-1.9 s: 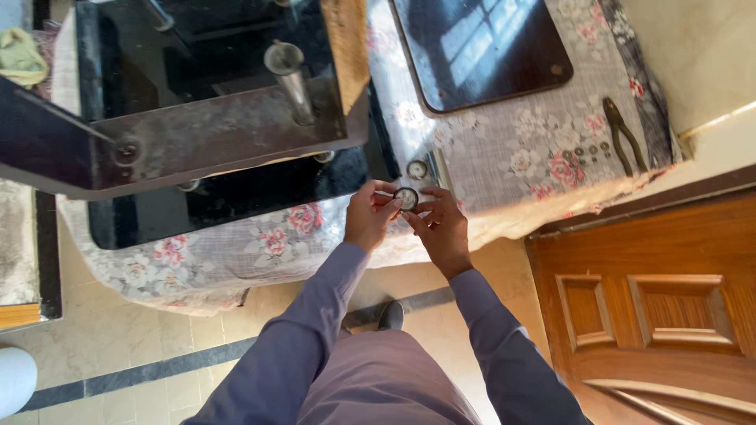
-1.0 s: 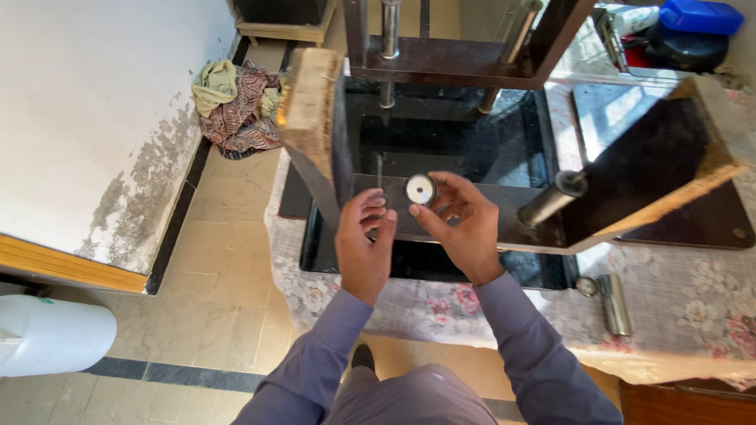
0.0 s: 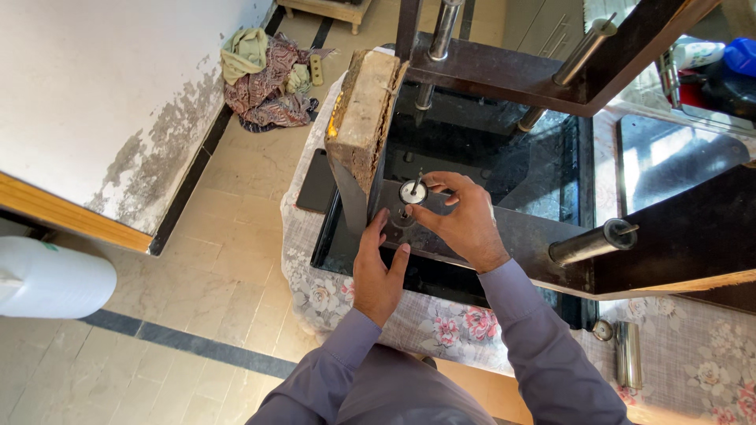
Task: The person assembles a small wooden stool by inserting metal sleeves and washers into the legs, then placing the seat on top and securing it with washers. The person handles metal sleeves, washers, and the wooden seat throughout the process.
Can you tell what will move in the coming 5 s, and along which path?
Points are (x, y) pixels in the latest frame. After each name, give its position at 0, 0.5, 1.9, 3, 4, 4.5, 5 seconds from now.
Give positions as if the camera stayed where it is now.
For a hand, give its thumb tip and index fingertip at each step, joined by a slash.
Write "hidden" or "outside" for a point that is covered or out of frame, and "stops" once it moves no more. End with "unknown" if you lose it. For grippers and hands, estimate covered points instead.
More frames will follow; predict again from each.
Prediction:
round metal washer cap: (412, 191) (401, 213) stops
shiny metal sleeve tube: (628, 354) (628, 354) (628, 354) (637, 349) (638, 362) (544, 337) (463, 190)
left hand: (405, 246)/(382, 210) (395, 249)/(380, 212) (440, 286)/(438, 245) (609, 384)/(609, 346) (691, 406)/(663, 355) (578, 377)/(580, 337) (416, 251)/(392, 204)
right hand: (411, 210)/(425, 179) (406, 230)/(414, 199) (456, 280)/(475, 244) (611, 379)/(617, 365) (635, 396)/(657, 363) (520, 340)/(540, 307) (433, 212)/(454, 172)

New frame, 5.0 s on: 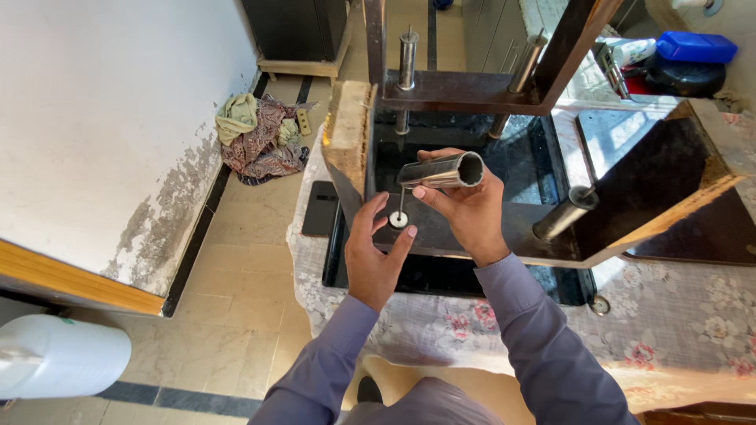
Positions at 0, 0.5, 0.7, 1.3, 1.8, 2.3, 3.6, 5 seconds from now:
shiny metal sleeve tube: (441, 172) (403, 169) (397, 187) (399, 194) (395, 195) (396, 195) (395, 192) (397, 210)
left hand: (411, 230)/(384, 195) (412, 240)/(371, 203) (410, 233)/(369, 200) (397, 227)/(366, 194) (396, 223)/(364, 197) (403, 227)/(368, 196) (401, 213)/(388, 203) (518, 288)/(490, 245)
right hand: (419, 192)/(430, 156) (393, 195)/(400, 173) (393, 209)/(395, 186) (397, 218)/(392, 197) (395, 223)/(391, 173) (391, 224)/(392, 190) (382, 207)/(399, 175) (522, 279)/(544, 242)

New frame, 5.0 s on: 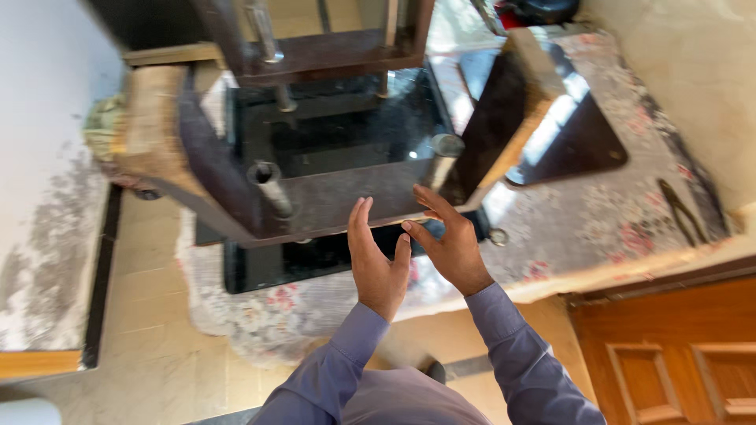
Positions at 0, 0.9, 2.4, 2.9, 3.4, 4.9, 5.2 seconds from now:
shiny metal sleeve tube: (270, 189) (270, 189) (270, 189) (283, 182) (280, 182) (284, 176) (286, 177)
round metal washer cap: (497, 236) (515, 238) (327, 171) (270, 152) (269, 155) (267, 162) (276, 165)
left hand: (404, 235)/(367, 200) (525, 264)/(511, 235) (303, 188)/(251, 164) (293, 178)/(263, 166) (291, 178)/(261, 167) (302, 176)/(275, 164) (303, 177)/(282, 163)
right hand: (405, 226)/(418, 186) (518, 245)/(525, 236) (336, 180)/(329, 161) (278, 171)/(264, 140) (275, 172)/(265, 143) (273, 181)/(252, 155) (263, 185)/(273, 157)

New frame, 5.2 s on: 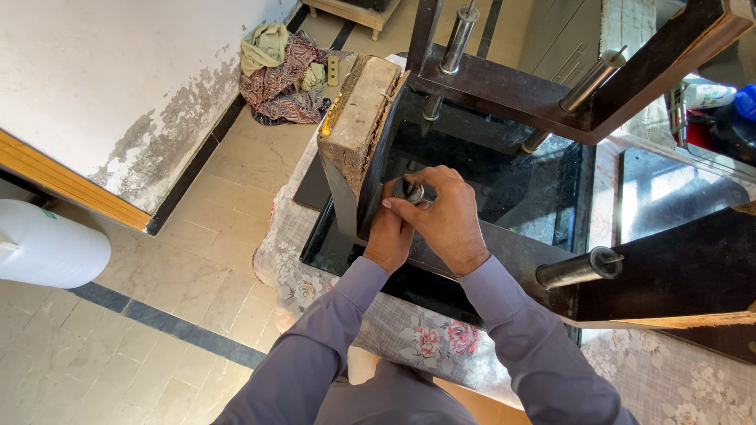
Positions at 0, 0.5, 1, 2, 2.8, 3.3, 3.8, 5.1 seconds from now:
shiny metal sleeve tube: (404, 197) (403, 195) (403, 198) (405, 230) stops
round metal washer cap: (409, 189) (408, 189) (410, 191) (397, 199) (397, 199) hidden hidden hidden
dark wooden seat board: (679, 201) (679, 201) (679, 201) (679, 201) (679, 201) (679, 201) (704, 269) (655, 267)
left hand: (422, 206)/(408, 183) (419, 208)/(404, 180) (419, 211)/(402, 180) (466, 298)/(442, 247) outside outside (711, 307)/(685, 265) (647, 250)/(590, 221)
right hand: (390, 206)/(412, 181) (398, 206)/(410, 176) (407, 210)/(408, 166) (581, 296)/(620, 291) outside outside outside (743, 278)/(730, 285)

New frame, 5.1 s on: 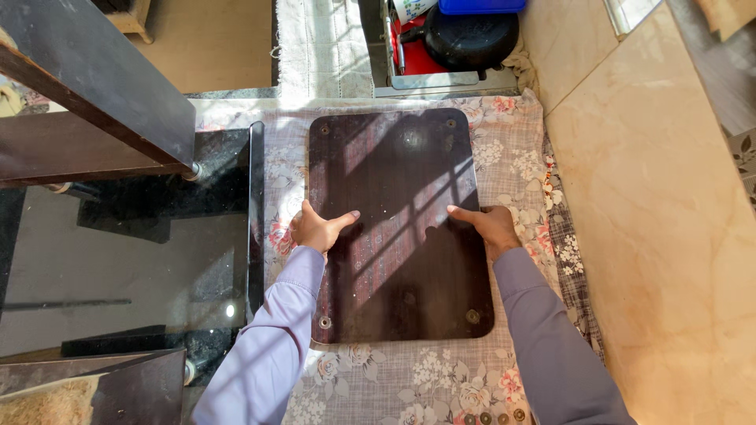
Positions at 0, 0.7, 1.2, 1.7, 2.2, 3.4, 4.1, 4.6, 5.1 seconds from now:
dark wooden seat board: (397, 221) (418, 226) (442, 329) outside outside outside outside outside outside
left hand: (356, 216)/(301, 202) (361, 226)/(307, 219) (336, 380)/(258, 329) outside outside outside outside outside outside
right hand: (453, 211)/(462, 216) (497, 241)/(511, 241) (570, 400)/(585, 377) outside outside outside outside/(33, 106) outside/(57, 137) outside/(80, 152)

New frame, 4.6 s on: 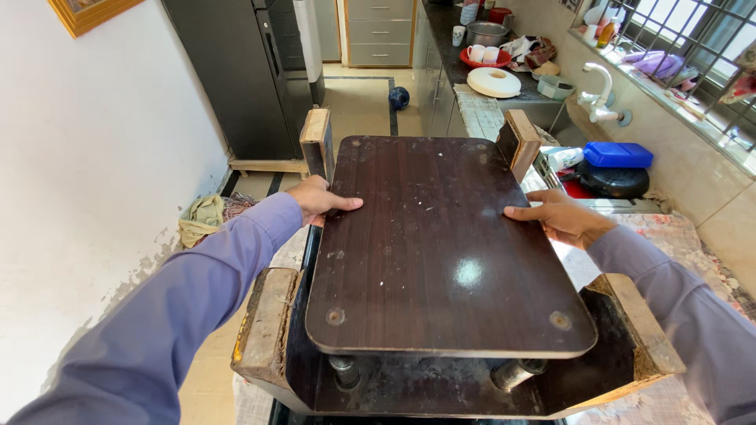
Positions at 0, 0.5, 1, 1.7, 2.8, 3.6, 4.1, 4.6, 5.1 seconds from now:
shiny metal sleeve tube: (345, 371) (345, 371) (345, 371) (345, 371) hidden hidden hidden (331, 373) (332, 390)
dark wooden seat board: (432, 224) (425, 239) (425, 236) (412, 308) (418, 275) stops
left hand: (358, 202)/(353, 196) (350, 222)/(341, 210) (347, 218)/(324, 194) (329, 292)/(313, 225) (337, 375)/(327, 353) (335, 360)/(335, 337) (337, 360)/(332, 335) (351, 364)/(338, 346) (343, 356)/(337, 334)
right hand: (509, 209)/(508, 208) (500, 228)/(503, 218) (503, 226)/(511, 204) (615, 313)/(598, 219) (368, 381)/(360, 376) (365, 372)/(361, 368) stops

